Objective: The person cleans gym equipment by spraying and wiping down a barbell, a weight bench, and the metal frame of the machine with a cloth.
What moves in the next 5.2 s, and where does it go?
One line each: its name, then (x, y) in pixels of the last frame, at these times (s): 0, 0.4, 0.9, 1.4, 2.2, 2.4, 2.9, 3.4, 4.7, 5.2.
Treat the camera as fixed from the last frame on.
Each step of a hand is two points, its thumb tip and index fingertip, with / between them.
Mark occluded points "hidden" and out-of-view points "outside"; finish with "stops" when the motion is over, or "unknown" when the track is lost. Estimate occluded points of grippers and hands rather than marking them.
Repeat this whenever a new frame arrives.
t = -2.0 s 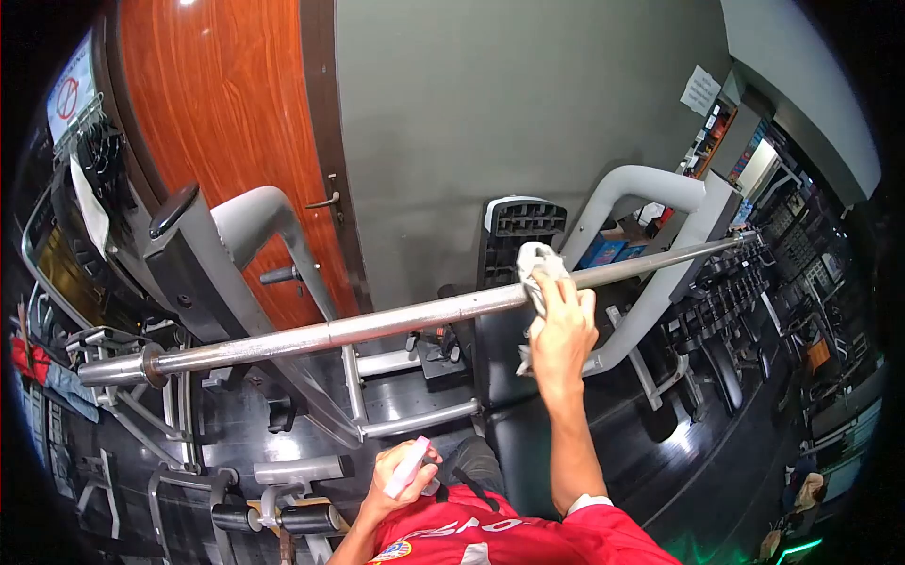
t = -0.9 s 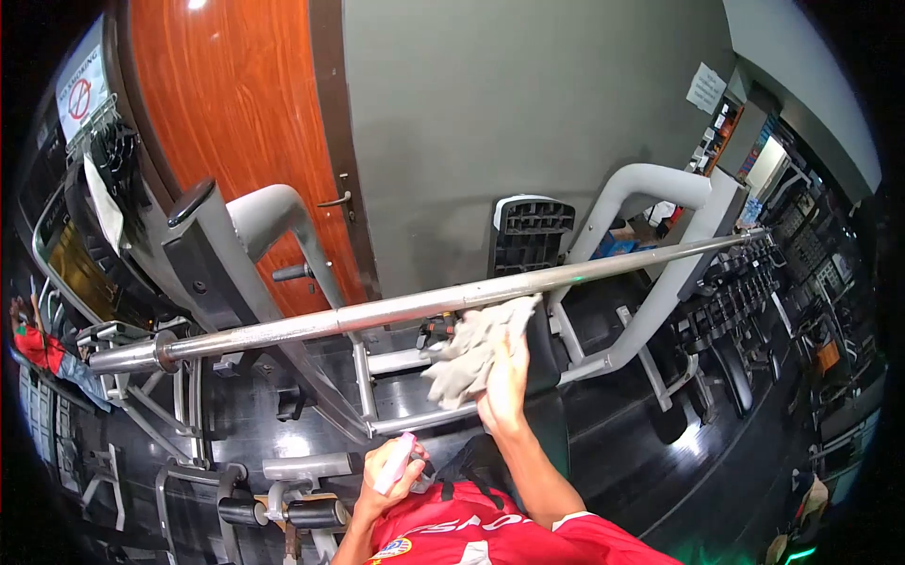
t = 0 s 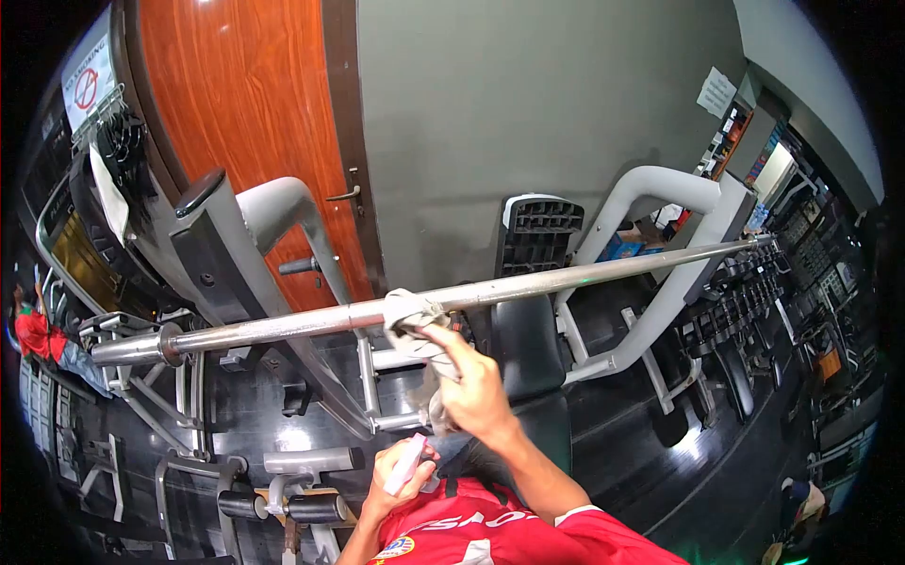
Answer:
off-white cleaning cloth: (420, 339) (510, 341) (544, 296) (556, 286) (547, 277) (578, 249) (541, 296) (537, 265) (524, 258) (510, 297)
small pink-topped spray bottle: (409, 465) (409, 462) (403, 455) (399, 451) (398, 441) (396, 442) (399, 446) (397, 458) (409, 448) (400, 451)
left hand: (432, 465)/(429, 452) (431, 461)/(429, 450) (424, 454)/(423, 440) (422, 451)/(421, 436) (421, 443)/(419, 429) (419, 445)/(418, 429) (420, 450)/(418, 428) (418, 459)/(416, 437) (431, 447)/(431, 435) (424, 452)/(423, 439)
right hand: (454, 369)/(434, 326) (554, 342)/(531, 310) (582, 295)/(572, 262) (580, 276)/(570, 266) (558, 277)/(557, 258) (607, 238)/(603, 230) (538, 251)/(543, 258) (541, 275)/(554, 264) (530, 276)/(534, 272) (501, 268)/(505, 269)

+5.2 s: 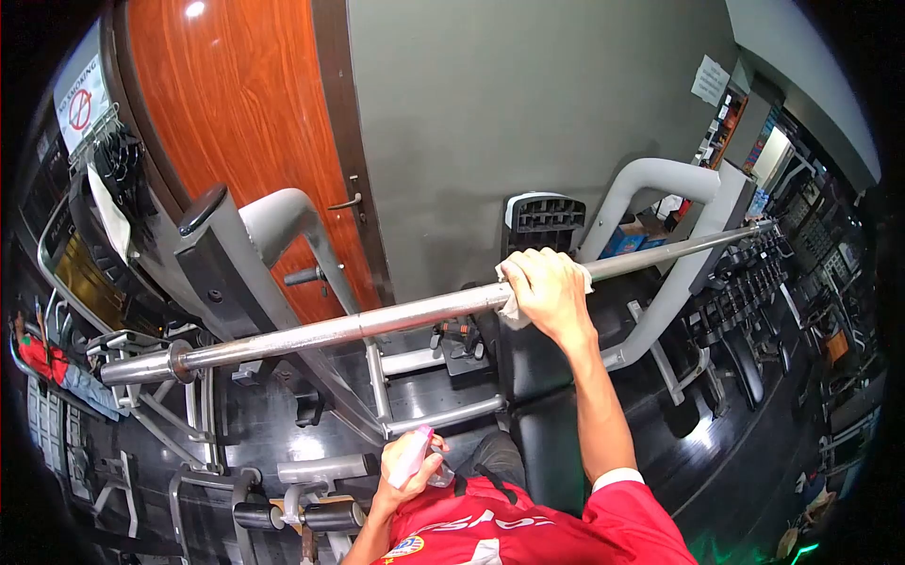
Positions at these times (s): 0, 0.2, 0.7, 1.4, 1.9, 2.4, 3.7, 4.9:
off-white cleaning cloth: (518, 298) (503, 275) (519, 350) (566, 278) (560, 336) (599, 263) (571, 335) (540, 273)
small pink-topped spray bottle: (416, 456) (406, 463) (397, 457) (404, 464) (406, 463) (428, 459) (432, 449) (417, 458)
left hand: (439, 456)/(438, 443) (431, 461)/(429, 450) (419, 455)/(417, 445) (428, 461)/(427, 452) (428, 460)/(427, 449) (452, 460)/(452, 446) (456, 446)/(455, 435) (440, 457)/(439, 446)
right hand: (508, 270)/(512, 271) (517, 275)/(521, 271) (545, 315)/(537, 322) (590, 286)/(574, 263) (572, 324)/(574, 312) (604, 280)/(606, 257) (586, 322)/(584, 306) (545, 305)/(536, 270)

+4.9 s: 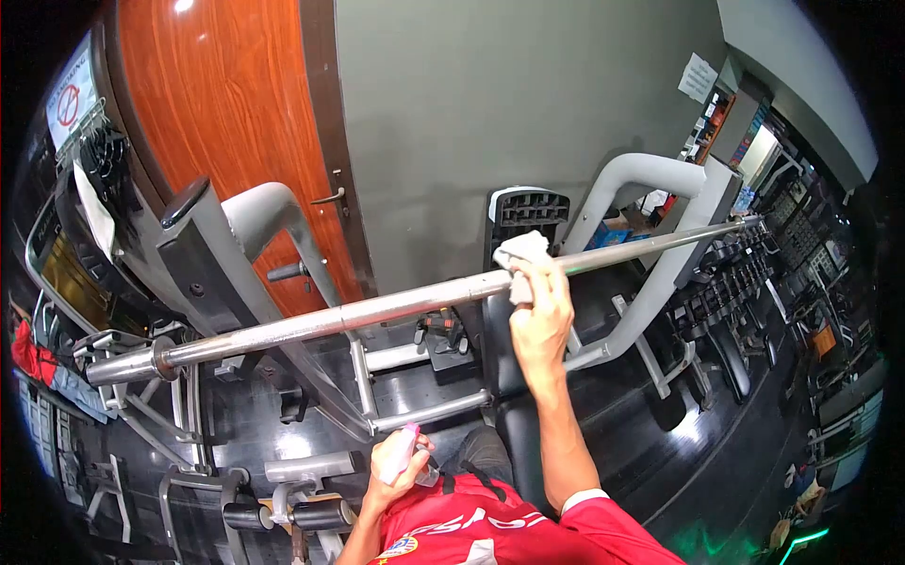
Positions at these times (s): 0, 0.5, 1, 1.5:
off-white cleaning cloth: (523, 264) (555, 268) (545, 335) (533, 288)
right hand: (529, 296)/(519, 261) (570, 275)/(573, 240) (555, 321)/(556, 299) (566, 278)/(555, 268)

